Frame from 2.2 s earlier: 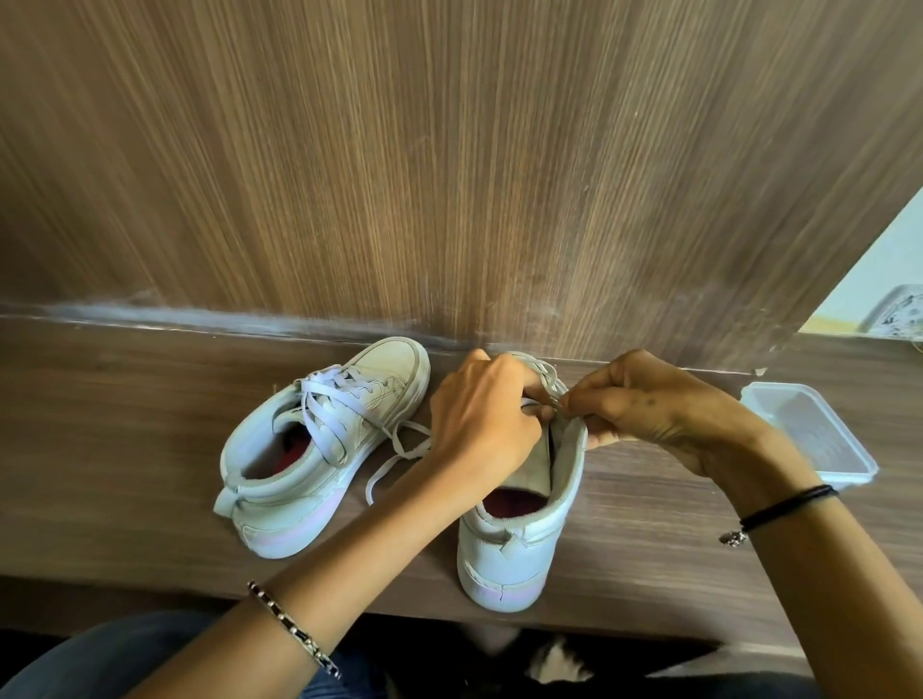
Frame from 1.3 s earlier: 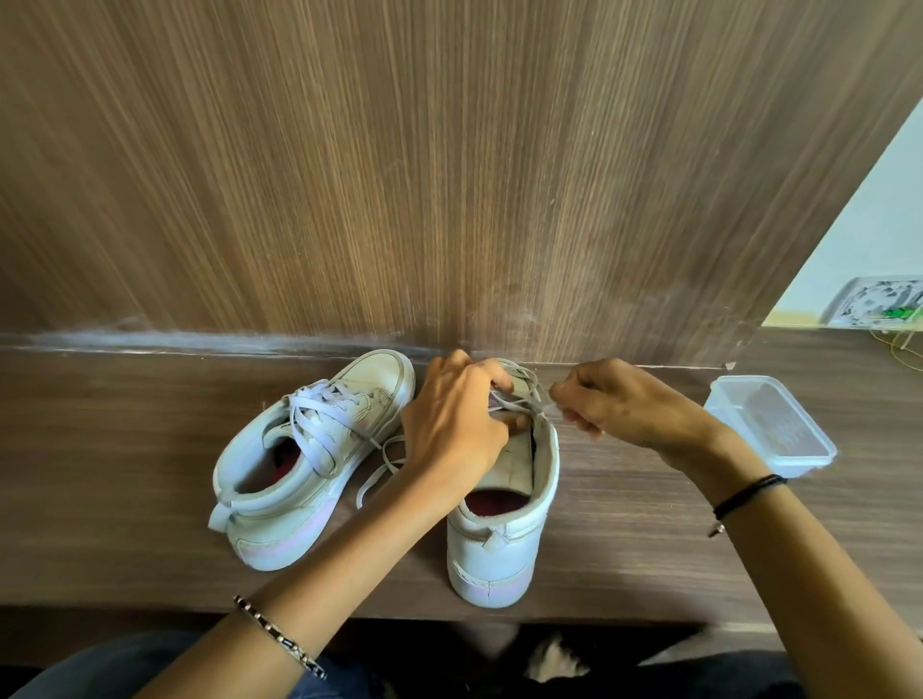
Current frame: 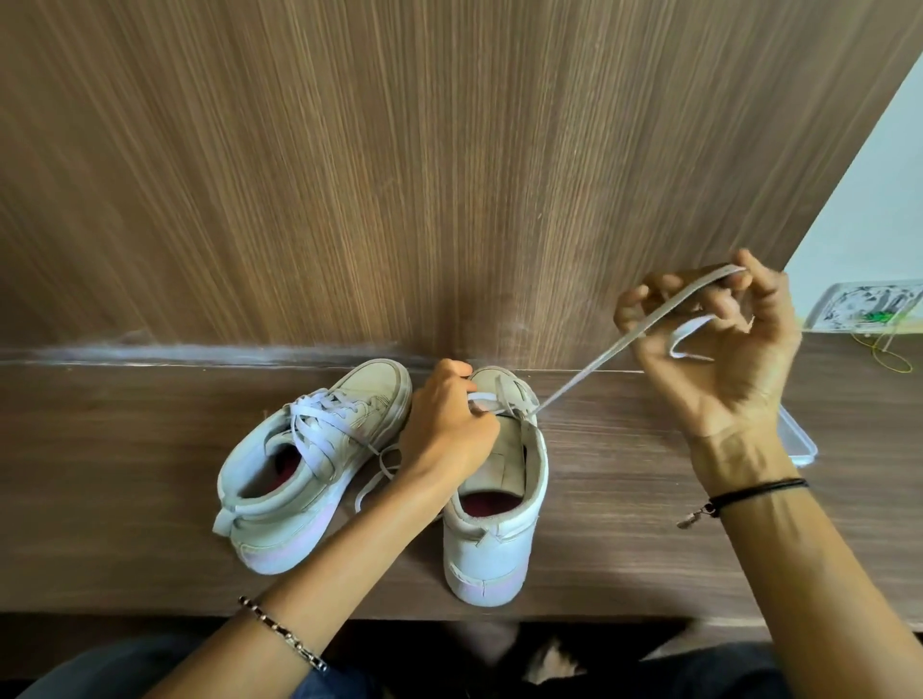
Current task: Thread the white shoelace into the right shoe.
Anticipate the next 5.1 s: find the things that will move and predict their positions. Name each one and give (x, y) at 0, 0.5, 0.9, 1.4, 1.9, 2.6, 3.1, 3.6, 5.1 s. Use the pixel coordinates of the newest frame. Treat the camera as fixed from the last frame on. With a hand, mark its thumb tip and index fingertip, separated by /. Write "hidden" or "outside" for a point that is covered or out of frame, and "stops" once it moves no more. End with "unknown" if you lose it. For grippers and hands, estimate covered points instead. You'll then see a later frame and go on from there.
white shoelace: (580, 378) (530, 414) (590, 374) (504, 413) (500, 413) (499, 414) (497, 414) (481, 413) (479, 409)
left hand: (473, 410)/(470, 370) (472, 407)/(474, 376) (475, 406)/(482, 381) (464, 398)/(485, 391) (473, 398)/(492, 395) (477, 389)/(502, 395) (465, 412)/(481, 401) (466, 413)/(472, 406) (461, 400)/(473, 398)
right hand: (727, 256)/(741, 294) (531, 416)/(547, 439) (707, 291)/(728, 326) (533, 433)/(518, 405) (536, 418)/(542, 435) (531, 429)/(519, 417) (532, 419)/(520, 418) (500, 397)/(485, 395) (503, 432)/(488, 402)

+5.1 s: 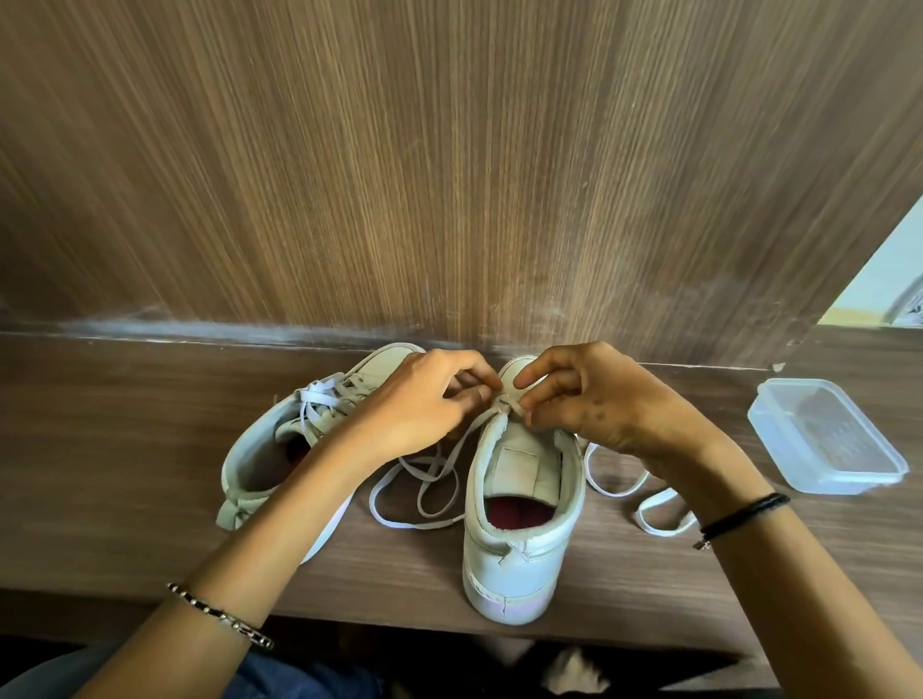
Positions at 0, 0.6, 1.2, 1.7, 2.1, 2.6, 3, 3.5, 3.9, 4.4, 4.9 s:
white shoelace: (508, 402) (542, 414) (545, 412) (544, 411) (545, 410) (542, 411) (537, 410) (534, 408) (534, 411) (554, 415) (561, 415)
left hand: (488, 391)/(501, 390) (528, 399)/(532, 409) (521, 412)/(524, 409) (521, 410)/(529, 409) (531, 411)/(531, 407) (529, 412)/(533, 406) (512, 395)/(529, 401) (478, 386)/(507, 394) (518, 391)/(523, 392) (555, 415)/(554, 411) (545, 402)/(511, 404)
right hand: (534, 429)/(518, 396) (577, 399)/(562, 393) (578, 419)/(571, 426) (583, 407)/(570, 418) (562, 419)/(564, 420) (573, 411)/(560, 394) (570, 423)/(556, 421) (575, 417)/(583, 440) (568, 413)/(569, 440) (565, 423)/(560, 420) (567, 418)/(578, 428)

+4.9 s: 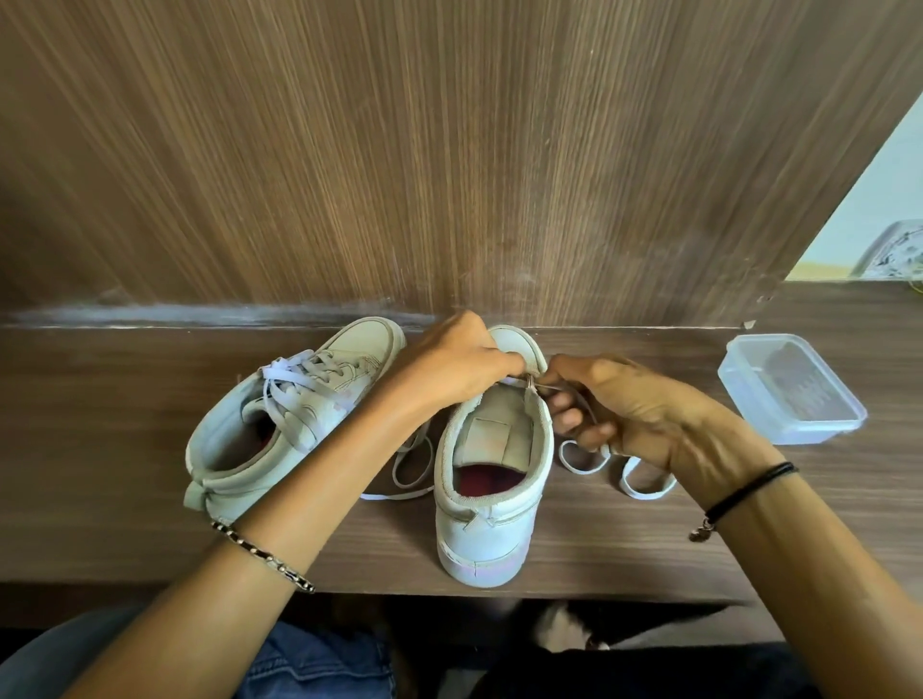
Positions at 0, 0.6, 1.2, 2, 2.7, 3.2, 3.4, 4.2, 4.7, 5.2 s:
white shoelace: (531, 380) (503, 378) (504, 378) (501, 372) (502, 371) (500, 369) (504, 369) (536, 354) (530, 257) (587, 291)
left hand: (516, 369)/(480, 372) (477, 358)/(449, 390) (475, 365)/(462, 380) (464, 351)/(465, 374) (466, 321)/(451, 352) (454, 317)/(444, 348) (458, 321)/(448, 351) (543, 297)/(557, 328) (503, 240)/(504, 289) (571, 267)/(557, 317)
right hand: (538, 383)/(547, 392) (530, 389)/(547, 411) (528, 389)/(547, 406) (527, 363)/(527, 394) (544, 330)/(551, 335) (568, 314)/(565, 338) (576, 328)/(569, 338) (558, 258)/(574, 318) (619, 225)/(648, 272) (607, 263)/(629, 315)

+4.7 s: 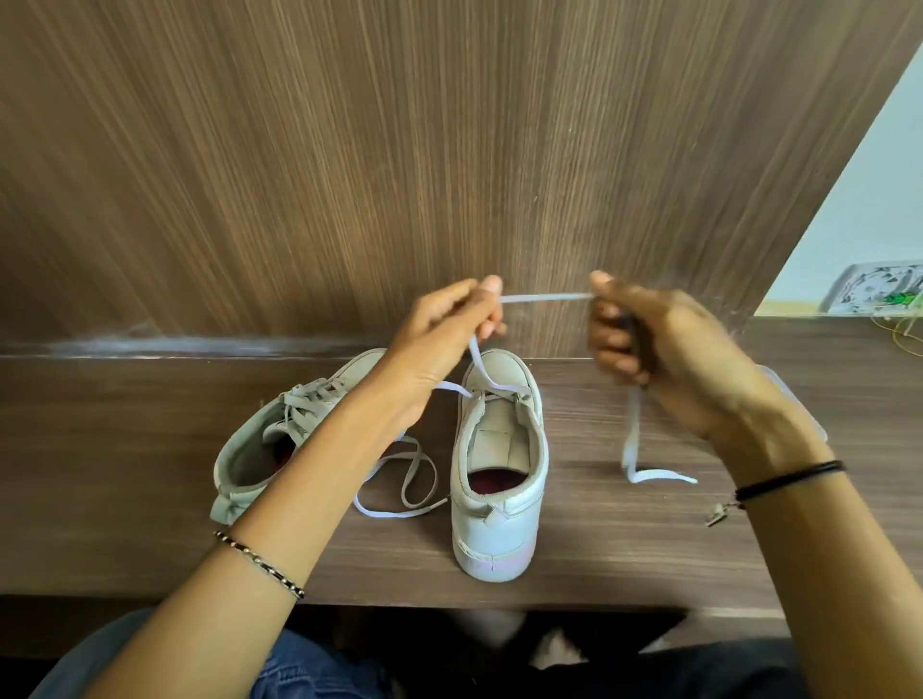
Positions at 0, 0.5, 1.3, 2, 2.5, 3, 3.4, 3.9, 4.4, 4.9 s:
white shoelace: (519, 298) (569, 327) (568, 376) (517, 390) (477, 384) (472, 393) (472, 395) (456, 394) (467, 396) (430, 373)
left hand: (496, 283)/(497, 325) (554, 307)/(544, 350) (483, 332)/(471, 350) (465, 409)/(468, 420) (455, 417)/(461, 409) (461, 420)/(465, 414) (468, 406)/(469, 415) (422, 385)/(435, 393) (451, 396)/(429, 406) (303, 226)/(301, 262)
right hand: (594, 272)/(618, 312) (585, 304)/(605, 348) (608, 280)/(597, 294) (512, 353)/(510, 361) (483, 374)/(485, 378) (483, 404)/(491, 416) (472, 404)/(476, 411) (496, 422)/(508, 367) (522, 420)/(540, 385) (520, 418)/(533, 382)

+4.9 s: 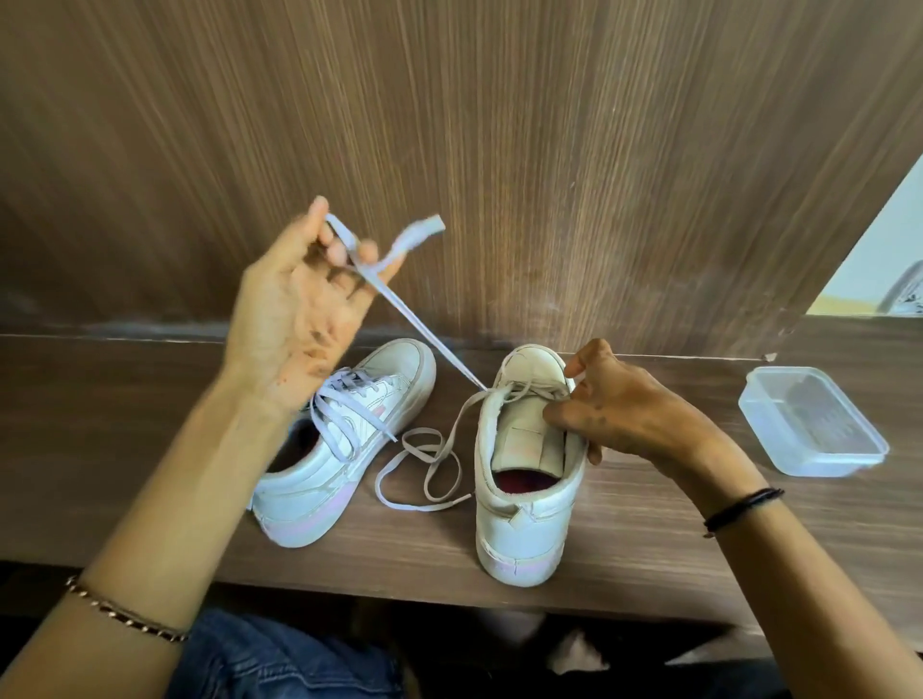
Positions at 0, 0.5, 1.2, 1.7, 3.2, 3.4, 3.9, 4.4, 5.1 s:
white shoelace: (459, 363) (479, 392) (480, 395) (523, 397) (449, 457) (447, 458) (445, 476) (447, 460) (518, 398)
left hand: (332, 207)/(329, 244) (481, 374)/(473, 385) (476, 381)/(484, 365) (488, 397)/(506, 388) (494, 390)/(491, 415) (491, 393)/(504, 388) (452, 390)/(471, 407) (496, 381)/(492, 402) (502, 392)/(502, 403)
right hand: (549, 413)/(563, 376) (546, 411)/(560, 376) (534, 379)/(552, 383) (574, 393)/(563, 389) (518, 405)/(514, 398) (512, 405)/(512, 396) (511, 405)/(511, 398) (511, 404)/(509, 408) (557, 362)/(560, 392)

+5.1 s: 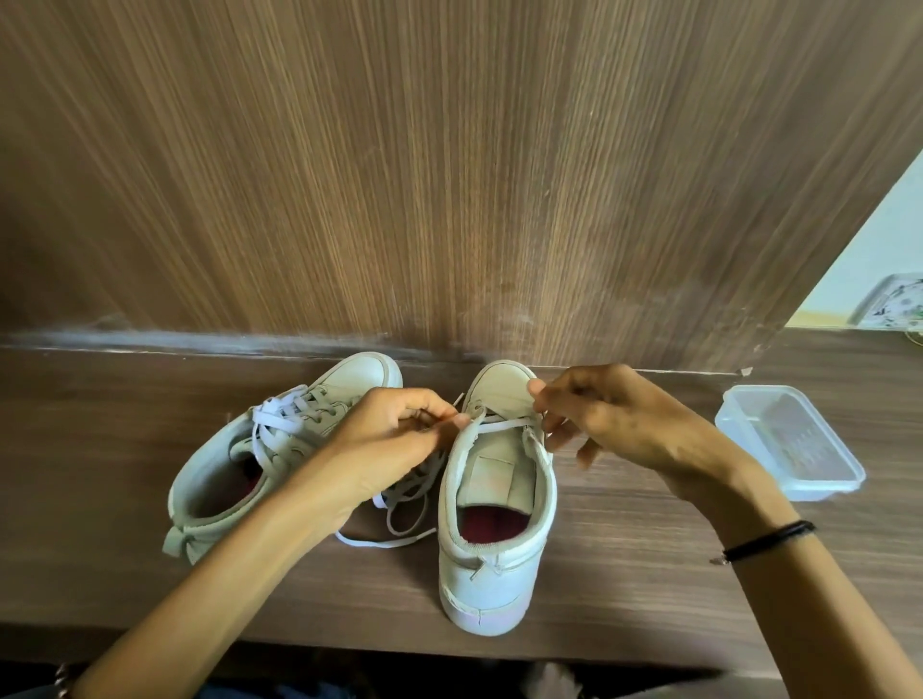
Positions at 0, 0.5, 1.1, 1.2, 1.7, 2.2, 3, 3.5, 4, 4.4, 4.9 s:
white shoelace: (487, 424) (468, 424) (479, 423) (478, 424) (472, 420) (477, 416) (470, 357) (488, 274) (458, 289) (447, 414) (491, 387)
left hand: (471, 418)/(471, 429) (449, 396)/(445, 418) (483, 428)/(474, 428) (474, 423)/(466, 429) (450, 393)/(461, 417) (477, 384)/(474, 406) (414, 272)/(416, 327) (397, 259)/(398, 315) (286, 183)/(279, 233) (471, 308)/(477, 344) (498, 321)/(508, 360)
right hand: (530, 386)/(533, 417) (525, 436)/(521, 416) (541, 401)/(524, 406) (525, 395)/(516, 399) (537, 403)/(518, 402) (529, 376)/(517, 375) (546, 298)/(529, 309) (594, 258)/(567, 296) (574, 326)/(563, 354) (500, 329)/(489, 307) (520, 343)/(517, 336)

